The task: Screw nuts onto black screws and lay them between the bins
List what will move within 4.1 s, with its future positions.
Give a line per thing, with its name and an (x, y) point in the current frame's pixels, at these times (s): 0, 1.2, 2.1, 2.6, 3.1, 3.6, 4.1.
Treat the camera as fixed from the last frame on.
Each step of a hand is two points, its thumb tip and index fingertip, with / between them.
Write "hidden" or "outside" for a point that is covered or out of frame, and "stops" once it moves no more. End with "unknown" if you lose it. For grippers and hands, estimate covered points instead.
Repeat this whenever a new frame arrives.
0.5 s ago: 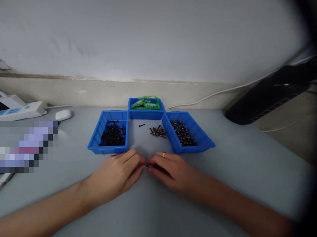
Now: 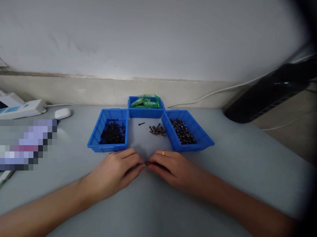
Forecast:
black screw with brass nuts: (147, 163) (145, 169) (146, 166) (147, 166) (146, 168) stops
left hand: (142, 166)/(142, 169) (146, 174)/(147, 172) (144, 170)/(147, 168) (145, 171)/(145, 168) (144, 171)/(144, 171) (143, 172)/(148, 172) (145, 173)/(144, 175)
right hand: (149, 167)/(149, 168) (150, 172)/(150, 176) (152, 168)/(150, 170) (154, 168)/(151, 170) (152, 170)/(151, 172) stops

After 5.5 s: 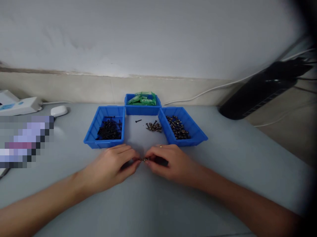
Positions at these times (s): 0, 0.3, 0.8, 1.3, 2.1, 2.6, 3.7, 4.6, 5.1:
left hand: (138, 163)/(138, 166) (138, 164)/(139, 166) (139, 164)/(140, 168) (138, 167)/(136, 171) (138, 162)/(138, 163) (139, 164)/(145, 164) (139, 167)/(144, 166) (139, 164)/(143, 161) (137, 165)/(139, 162)
right hand: (147, 164)/(145, 163) (147, 166)/(145, 165) (148, 167)/(150, 165) (145, 172)/(144, 168) (146, 163)/(145, 160) (144, 165)/(146, 167) (144, 166)/(148, 168) (147, 162)/(146, 166) (147, 161)/(145, 164)

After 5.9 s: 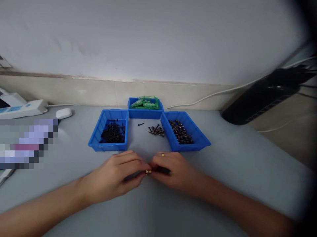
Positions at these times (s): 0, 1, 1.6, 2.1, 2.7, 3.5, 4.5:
black screw with brass nuts: (148, 172) (145, 169) (145, 165) (144, 165) (147, 168) hidden hidden
left hand: (144, 175)/(153, 172) (144, 171)/(143, 171) (143, 170)/(145, 165) (141, 170)/(142, 168) (143, 171)/(146, 168) (140, 169)/(138, 172) (139, 170)/(140, 171)
right hand: (150, 170)/(155, 175) (149, 169)/(151, 173) (149, 166)/(149, 172) (150, 165)/(148, 168) (149, 167)/(149, 172) (157, 156)/(151, 149) (169, 154)/(156, 143)

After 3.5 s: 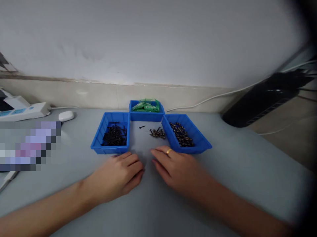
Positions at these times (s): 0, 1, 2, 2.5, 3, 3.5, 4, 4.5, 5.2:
right hand: (158, 159)/(152, 152) (170, 157)/(157, 146) (171, 160)/(158, 156) (158, 160)/(151, 160) (150, 171)/(147, 171) (150, 170)/(147, 169) (152, 172)/(151, 170) (150, 170)/(148, 172) (150, 170)/(148, 171)

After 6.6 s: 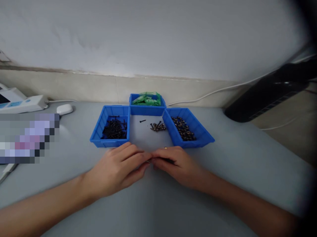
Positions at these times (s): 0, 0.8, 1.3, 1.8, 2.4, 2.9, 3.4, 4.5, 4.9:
left hand: (146, 165)/(152, 157) (146, 165)/(147, 161) (145, 167)/(145, 166) (145, 169)/(144, 167) (145, 169)/(145, 166) (147, 169)/(147, 168) (145, 168)/(145, 168) (146, 170)/(148, 167) (147, 167)/(148, 163)
right hand: (152, 160)/(147, 165) (155, 162)/(155, 167) (152, 164)/(151, 168) (152, 166)/(151, 169) (153, 166)/(152, 168) (153, 168)/(153, 173) (155, 166)/(154, 170) (147, 169)/(154, 172) (151, 165)/(156, 168)

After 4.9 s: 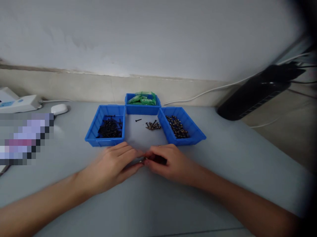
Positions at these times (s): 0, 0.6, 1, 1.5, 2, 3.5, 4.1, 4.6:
left hand: (141, 165)/(142, 161) (141, 162)/(142, 162) (139, 163)/(140, 164) (142, 167)/(143, 169) (141, 164)/(144, 163) (140, 163)/(142, 165) (141, 164)/(139, 166) (140, 163)/(137, 167)
right hand: (146, 162)/(150, 166) (144, 162)/(145, 164) (144, 163)/(146, 165) (146, 168)/(148, 165) (144, 163)/(146, 164) (147, 165)/(147, 160) (143, 167)/(146, 164) (148, 163)/(147, 161)

